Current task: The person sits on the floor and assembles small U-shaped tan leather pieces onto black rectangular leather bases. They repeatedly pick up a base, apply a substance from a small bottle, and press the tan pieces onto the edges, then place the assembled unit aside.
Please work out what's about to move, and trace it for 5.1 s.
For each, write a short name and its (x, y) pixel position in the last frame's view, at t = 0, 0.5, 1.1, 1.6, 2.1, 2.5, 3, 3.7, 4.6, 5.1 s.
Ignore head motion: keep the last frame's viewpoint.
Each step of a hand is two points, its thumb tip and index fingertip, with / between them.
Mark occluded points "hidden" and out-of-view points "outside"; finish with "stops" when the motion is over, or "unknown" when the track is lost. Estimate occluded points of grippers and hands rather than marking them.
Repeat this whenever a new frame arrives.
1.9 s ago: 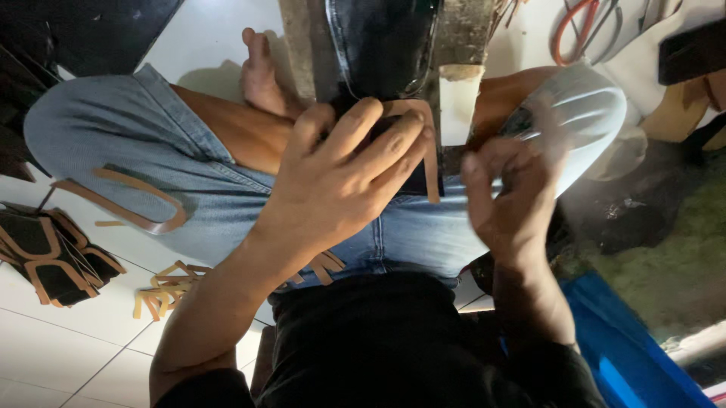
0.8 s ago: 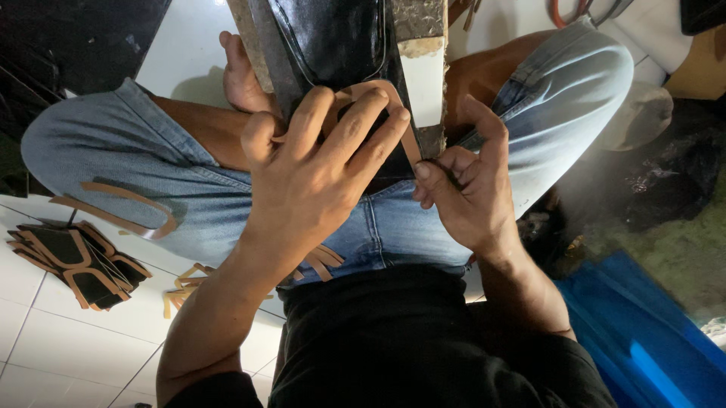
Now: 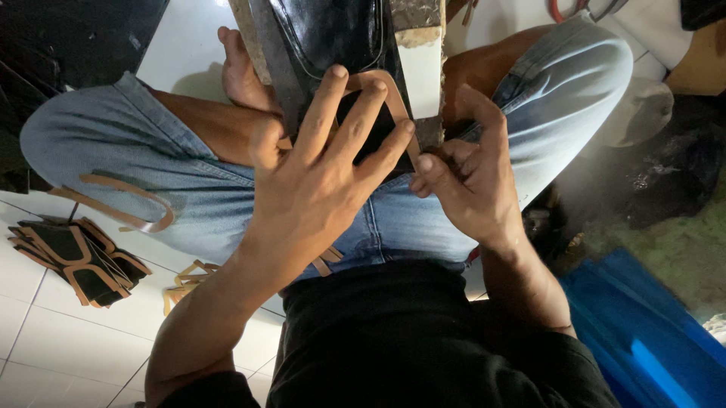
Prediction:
tan U-shaped leather strip: (377, 102) (353, 114) (304, 112) (301, 108) (300, 108) (300, 108) (307, 108) (310, 103) (325, 101) (325, 101)
left hand: (373, 148)/(395, 128) (310, 150)/(296, 131) (317, 182)/(310, 164) (323, 181)/(315, 164) (319, 179)/(316, 161) (324, 178)/(319, 160) (322, 179)/(318, 163) (320, 182)/(317, 170) (308, 122)/(310, 107) (88, 235)/(57, 237)
right hand: (425, 158)/(465, 92) (435, 143)/(484, 100) (314, 120)/(253, 67) (304, 125)/(249, 57) (305, 123)/(244, 59) (309, 125)/(248, 53) (311, 122)/(263, 53) (318, 118)/(266, 68) (356, 167)/(336, 149) (436, 158)/(458, 140)

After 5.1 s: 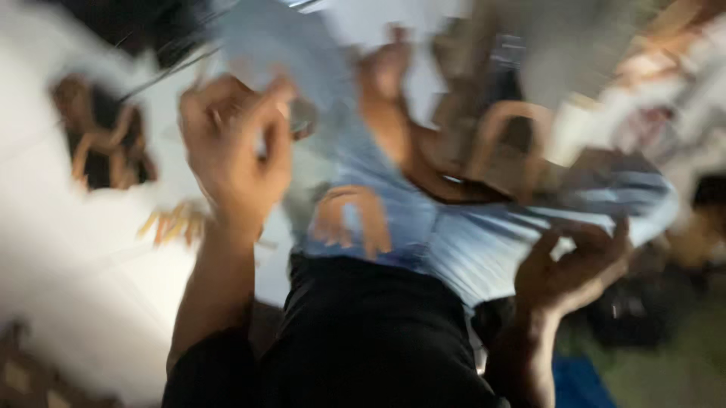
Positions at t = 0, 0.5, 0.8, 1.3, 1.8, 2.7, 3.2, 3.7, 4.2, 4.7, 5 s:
tan U-shaped leather strip: hidden hidden (219, 109) (162, 89) (147, 104) (92, 119) (452, 214) (514, 223) (541, 190) (579, 104) (578, 106)
left hand: (285, 108)/(289, 92) (177, 135)/(184, 148) (246, 149)/(230, 140) (135, 122)/(141, 112) (129, 120)/(151, 98) (90, 141)/(84, 137) (428, 256)/(434, 227) (473, 227)/(484, 211) (506, 196)/(514, 180) (543, 122)/(561, 95) (546, 121)/(565, 92)
right hand: (555, 225)/(607, 220) (478, 226)/(512, 211) (481, 228)/(497, 206) (471, 223)/(483, 202) (401, 218)/(435, 183) (262, 200)/(286, 119) (476, 230)/(600, 189) (525, 241)/(676, 218) (567, 209)/outside (606, 135)/outside (594, 134)/outside

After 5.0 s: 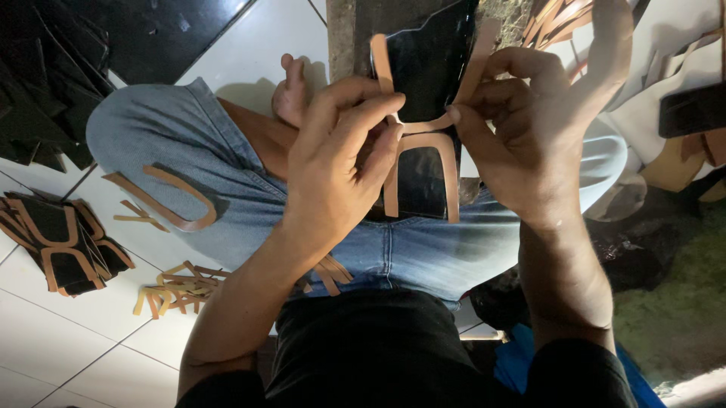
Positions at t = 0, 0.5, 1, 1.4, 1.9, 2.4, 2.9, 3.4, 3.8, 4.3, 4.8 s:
tan U-shaped leather strip: (427, 95) (424, 95) (418, 92) (417, 91) (414, 88) (414, 84) (414, 85) (419, 84) stops
left hand: (400, 123)/(397, 96) (397, 127)/(394, 100) (410, 156)/(420, 124) (409, 156)/(420, 124) (415, 145)/(436, 116) (431, 145)/(433, 124) (435, 145)/(430, 130) (438, 143)/(429, 134) (441, 150)/(438, 129) (345, 53)/(328, 16) (369, 37)/(344, 5)
right hand: (469, 106)/(568, 31) (462, 109)/(522, 42) (450, 106)/(527, 24) (470, 54)/outside (472, 44)/(475, 29) (475, 25)/(478, 24) (481, 18)/(480, 25) (503, 54)/outside (480, 53)/outside (449, 111)/(518, 60) (386, 127)/(402, 73)

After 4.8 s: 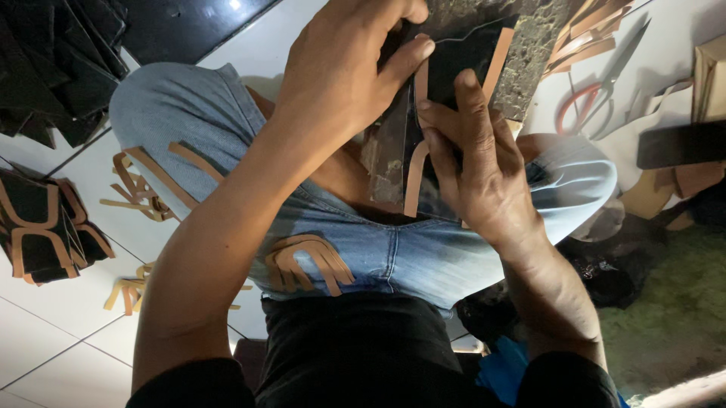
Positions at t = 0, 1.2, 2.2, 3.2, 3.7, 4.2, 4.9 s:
black leather base: (454, 125) (454, 125) (454, 125) (454, 125) (457, 125) (504, 205) (498, 221)
tan U-shaped leather strip: (439, 168) (439, 168) (439, 168) (439, 168) (455, 161) (533, 246) (564, 274)
tan U-shaped leather strip: (456, 96) (460, 92) (460, 92) (460, 92) (467, 94) (503, 188) (497, 264)
left hand: (426, 46)/(410, 15) (420, 135)/(418, 106) (405, 124)/(415, 91) (420, 154)/(436, 136) (429, 205)/(434, 187) (460, 219)/(478, 210) (477, 233)/(475, 229)
right hand: (429, 129)/(474, 73) (468, 141)/(513, 109) (469, 139)/(515, 111) (474, 149)/(513, 112) (477, 212)/(546, 184) (589, 281)/(681, 211) (597, 254)/(703, 204)

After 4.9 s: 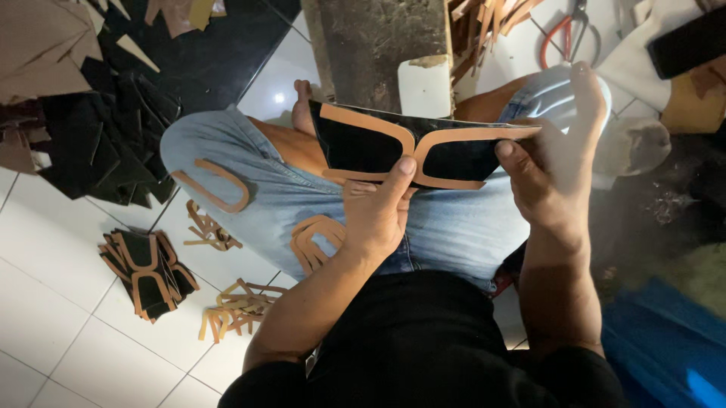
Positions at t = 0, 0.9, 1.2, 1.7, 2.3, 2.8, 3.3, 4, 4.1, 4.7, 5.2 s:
black leather base: (414, 147) (131, 294) (142, 305) stops
tan U-shaped leather strip: (454, 153) (109, 287) (134, 315) stops
tan U-shaped leather strip: (377, 147) (103, 333) (129, 286) stops
black leather base: hidden hidden hidden (106, 204) (137, 184) (327, 126) (322, 124) (351, 174) (350, 172) (350, 172) (345, 162)
left hand: (405, 165)/(402, 163) (165, 280)/(161, 279) (129, 212)/(134, 210) (83, 164)/(73, 197) (155, 204)/(132, 165) (320, 146)/(303, 89) (317, 141)/(306, 88) (338, 195)/(351, 147) (338, 197)/(351, 147) (338, 198)/(355, 150) (336, 195)/(347, 142)
right hand: (505, 146)/(574, 76) (481, 145)/(508, 93) (481, 138)/(500, 85) (521, 108)/(550, 61) (484, 26)/outside outside outside (425, 81)/(392, 66) (429, 92)/(395, 78) (429, 159)/(399, 142) (414, 196)/(389, 176)

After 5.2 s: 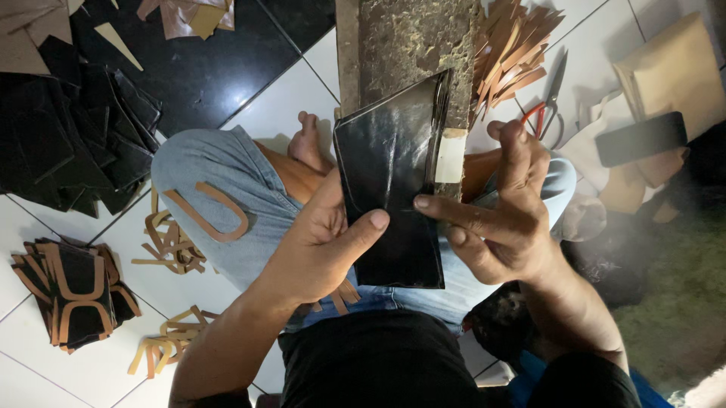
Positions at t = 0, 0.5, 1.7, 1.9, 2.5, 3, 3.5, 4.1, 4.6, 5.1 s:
black leather base: (392, 185) (391, 179) (356, 160) (353, 161) (380, 157) (388, 169) (362, 151) (363, 149) (381, 162) (383, 163)
left hand: (382, 216)/(394, 164) (381, 220)/(387, 158) (339, 179)/(326, 115) (336, 178)/(320, 113) (360, 201)/(350, 133) (377, 230)/(377, 173) (361, 207)/(349, 143) (367, 201)/(340, 108) (380, 220)/(371, 131) (379, 226)/(371, 135)
right hand: (450, 226)/(426, 203) (445, 225)/(421, 205) (457, 272)/(436, 248) (443, 272)/(430, 254) (458, 201)/(518, 135) (483, 58)/outside outside outside (487, 120)/(452, 105) (487, 128)/(450, 109)

